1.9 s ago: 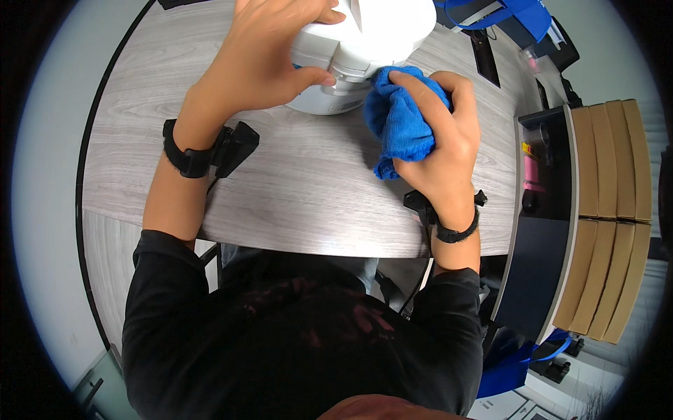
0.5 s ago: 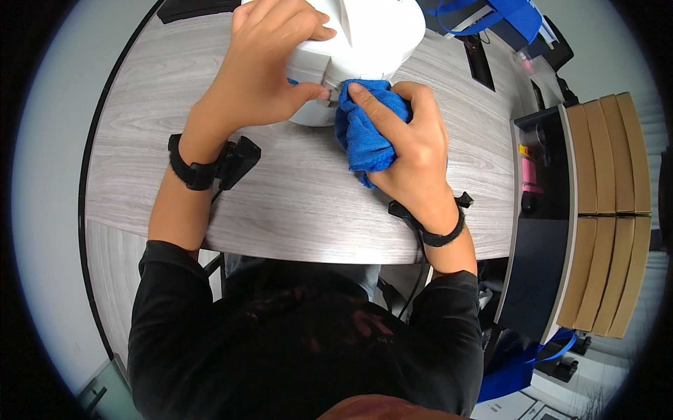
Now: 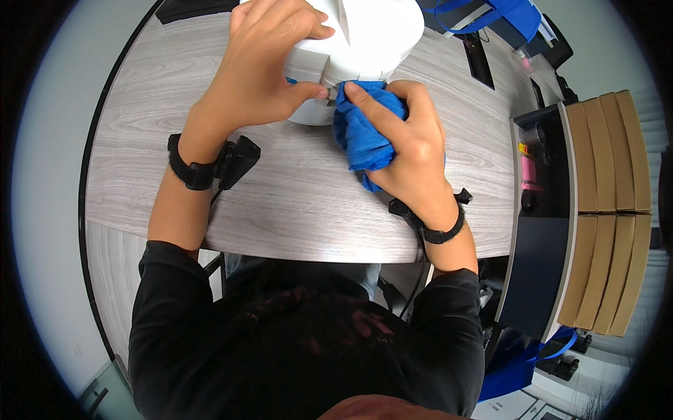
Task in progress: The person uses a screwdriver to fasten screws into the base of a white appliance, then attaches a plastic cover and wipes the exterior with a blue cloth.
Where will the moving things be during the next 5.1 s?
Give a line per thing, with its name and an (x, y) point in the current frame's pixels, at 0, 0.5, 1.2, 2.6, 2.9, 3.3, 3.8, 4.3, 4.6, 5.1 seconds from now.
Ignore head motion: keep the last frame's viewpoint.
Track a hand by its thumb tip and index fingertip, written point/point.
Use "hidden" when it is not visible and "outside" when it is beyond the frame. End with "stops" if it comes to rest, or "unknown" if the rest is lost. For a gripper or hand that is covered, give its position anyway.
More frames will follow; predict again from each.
white rice cooker: (340, 52) (331, 49) (327, 51) (332, 62) (330, 60) (331, 60) (328, 56) (326, 55) (326, 52) (321, 50)
blue cloth: (367, 128) (395, 119) (381, 122) (373, 138) (363, 139) (366, 143) (364, 139) (384, 131) (364, 140) (382, 132)
left hand: (316, 92)/(331, 37) (314, 93)/(324, 42) (336, 94)/(357, 49) (315, 79)/(360, 48) (331, 81)/(355, 44) (336, 81)/(352, 42) (330, 81)/(338, 40) (329, 91)/(333, 40) (323, 86)/(332, 38) (316, 74)/(310, 28)
right hand: (369, 137)/(348, 86) (394, 125)/(384, 65) (374, 134)/(368, 70) (369, 150)/(349, 113) (363, 146)/(341, 111) (363, 152)/(343, 125) (367, 147)/(344, 106) (382, 138)/(364, 100) (370, 148)/(346, 111) (386, 140)/(370, 90)

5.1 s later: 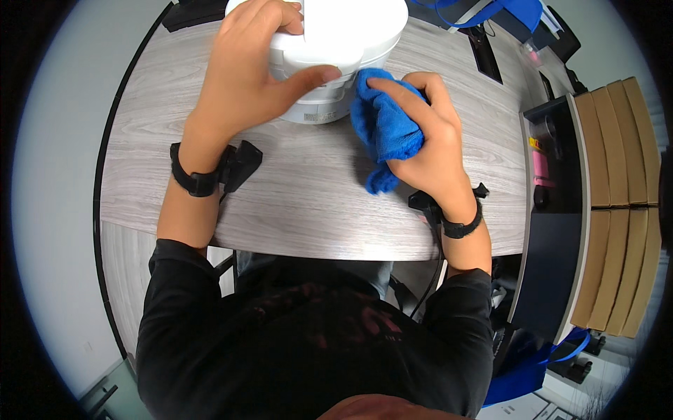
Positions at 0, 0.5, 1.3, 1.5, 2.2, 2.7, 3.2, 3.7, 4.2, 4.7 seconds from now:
white rice cooker: (319, 47) (319, 49) (321, 46) (316, 45) (316, 35) (316, 33) (315, 33) (315, 35) (318, 38) (322, 40)
blue cloth: (385, 126) (378, 122) (365, 138) (381, 129) (365, 101) (375, 97) (386, 88) (402, 81) (377, 103) (379, 110)
left hand: (316, 71)/(306, 27) (331, 77)/(324, 25) (328, 75)/(326, 22) (305, 82)/(309, 16) (314, 86)/(306, 23) (324, 92)/(311, 20) (326, 90)/(341, 18) (322, 88)/(341, 27) (329, 96)/(351, 15) (269, 80)/(278, 9)
right hand: (390, 135)/(369, 84) (378, 129)/(358, 75) (369, 143)/(341, 108) (384, 142)/(360, 94) (372, 118)/(343, 56) (369, 107)/(357, 49) (386, 96)/(374, 37) (396, 86)/(389, 29) (375, 119)/(351, 56) (378, 125)/(356, 62)

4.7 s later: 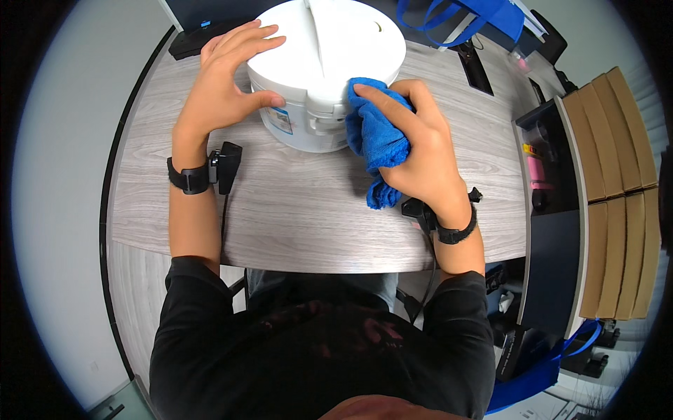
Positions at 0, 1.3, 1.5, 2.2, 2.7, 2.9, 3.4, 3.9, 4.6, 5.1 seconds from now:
white rice cooker: (325, 70) (331, 79) (333, 80) (329, 81) (331, 82) (332, 80) (330, 83) (335, 90) (341, 97) (343, 97)
blue cloth: (379, 132) (365, 151) (365, 155) (376, 134) (376, 157) (372, 154) (383, 164) (389, 170) (374, 176) (388, 172)
left hand: (278, 108)/(284, 42) (319, 96)/(326, 60) (319, 96)/(325, 60) (321, 95)/(324, 58) (325, 94)/(328, 57) (338, 101)/(338, 59) (297, 97)/(317, 51) (308, 116)/(311, 58) (343, 122)/(345, 67) (346, 123)/(346, 68)
right hand: (379, 145)/(356, 91) (351, 155)/(332, 142) (349, 160)/(331, 149) (378, 135)/(354, 108) (355, 160)/(337, 149) (367, 153)/(345, 135) (388, 169)/(363, 138) (395, 174)/(372, 137) (379, 180)/(354, 148) (395, 175)/(374, 139)

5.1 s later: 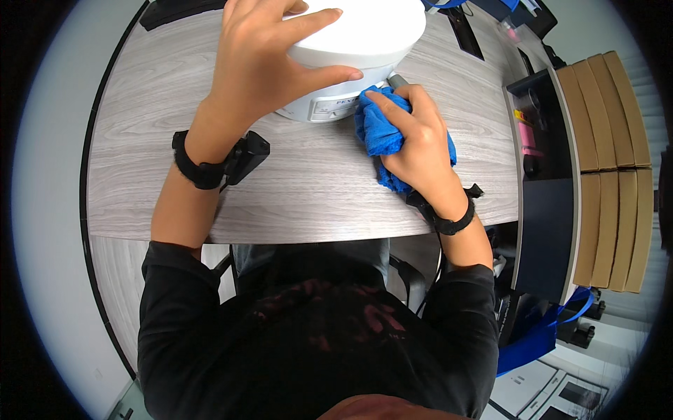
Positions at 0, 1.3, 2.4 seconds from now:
blue cloth: (385, 130) (344, 141) (342, 146)
left hand: (340, 76)/(344, 16) (347, 69)/(331, 17) (353, 66)/(338, 14)
right hand: (390, 134)/(369, 94) (343, 145)/(316, 108) (345, 147)/(314, 117)

